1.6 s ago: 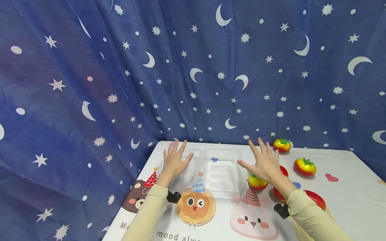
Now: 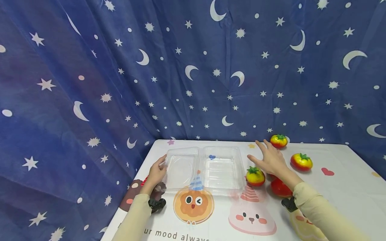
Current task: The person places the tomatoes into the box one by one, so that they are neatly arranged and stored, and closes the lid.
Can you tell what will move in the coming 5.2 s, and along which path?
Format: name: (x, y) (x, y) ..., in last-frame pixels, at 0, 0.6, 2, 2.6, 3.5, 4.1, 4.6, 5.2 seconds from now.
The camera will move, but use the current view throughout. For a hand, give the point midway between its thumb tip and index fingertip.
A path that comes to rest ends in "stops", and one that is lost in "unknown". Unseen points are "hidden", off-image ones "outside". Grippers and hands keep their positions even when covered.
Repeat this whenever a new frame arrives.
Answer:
red-yellow tomato: (255, 177) (255, 177) (253, 176) (252, 157) (215, 151) (212, 155) stops
right hand: (252, 149) (254, 160) (249, 167) (249, 151) (214, 145) (210, 149) (210, 150) (225, 140)

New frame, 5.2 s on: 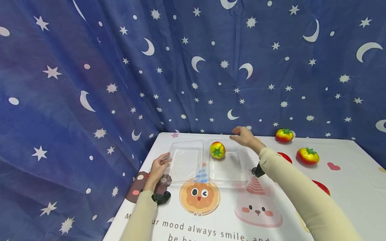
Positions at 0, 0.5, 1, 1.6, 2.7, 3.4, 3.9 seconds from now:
red-yellow tomato: (284, 135) (284, 135) (284, 135) (281, 135) (270, 130) (246, 134) (235, 145)
right hand: (232, 135) (278, 126) (295, 135) (288, 136) (274, 129) (248, 132) (237, 144)

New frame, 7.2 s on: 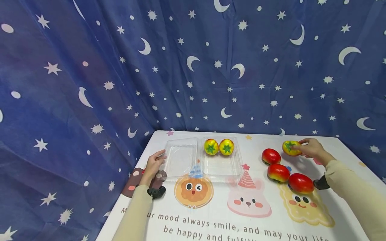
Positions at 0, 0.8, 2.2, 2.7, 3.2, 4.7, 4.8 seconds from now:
red-yellow tomato: (292, 148) (252, 141) (210, 157) (211, 158) (210, 157) (215, 161) (215, 161)
right hand: (295, 145) (254, 139) (213, 154) (214, 155) (213, 154) (262, 148) (263, 149)

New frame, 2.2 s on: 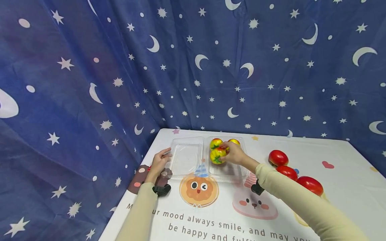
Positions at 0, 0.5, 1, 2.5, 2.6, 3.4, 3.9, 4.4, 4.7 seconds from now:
red-yellow tomato: (218, 156) (220, 157) (219, 156) (227, 161) stops
red-yellow tomato: (278, 159) (278, 159) (278, 159) (278, 159) (275, 158) (284, 154) (282, 151) (257, 145) (242, 146)
right hand: (219, 154) (220, 155) (219, 154) (269, 149) (271, 150) (283, 154) (281, 149) (257, 143) (243, 144)

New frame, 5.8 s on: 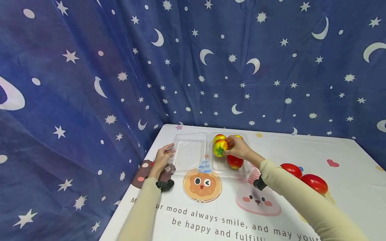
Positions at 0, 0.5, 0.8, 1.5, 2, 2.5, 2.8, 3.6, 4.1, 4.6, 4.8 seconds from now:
red-yellow tomato: (235, 161) (235, 161) (235, 161) (238, 158) (236, 155) (237, 153) stops
right hand: (224, 147) (223, 150) (227, 151) (233, 152) (232, 154) (235, 149) (235, 145) (235, 146) (247, 145) (272, 158) (280, 164)

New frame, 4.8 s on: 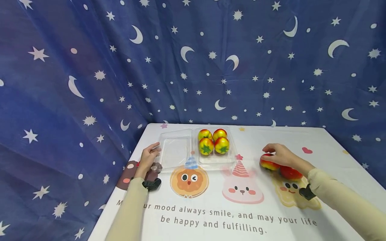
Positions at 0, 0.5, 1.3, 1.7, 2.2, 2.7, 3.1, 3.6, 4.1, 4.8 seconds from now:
red-yellow tomato: (270, 162) (271, 160) (261, 151) (247, 144) (231, 141) (219, 148) (213, 151) (209, 154) stops
right hand: (261, 155) (265, 158) (261, 146) (248, 138) (234, 139) (221, 147) (216, 149) (211, 154) (208, 156) (212, 152)

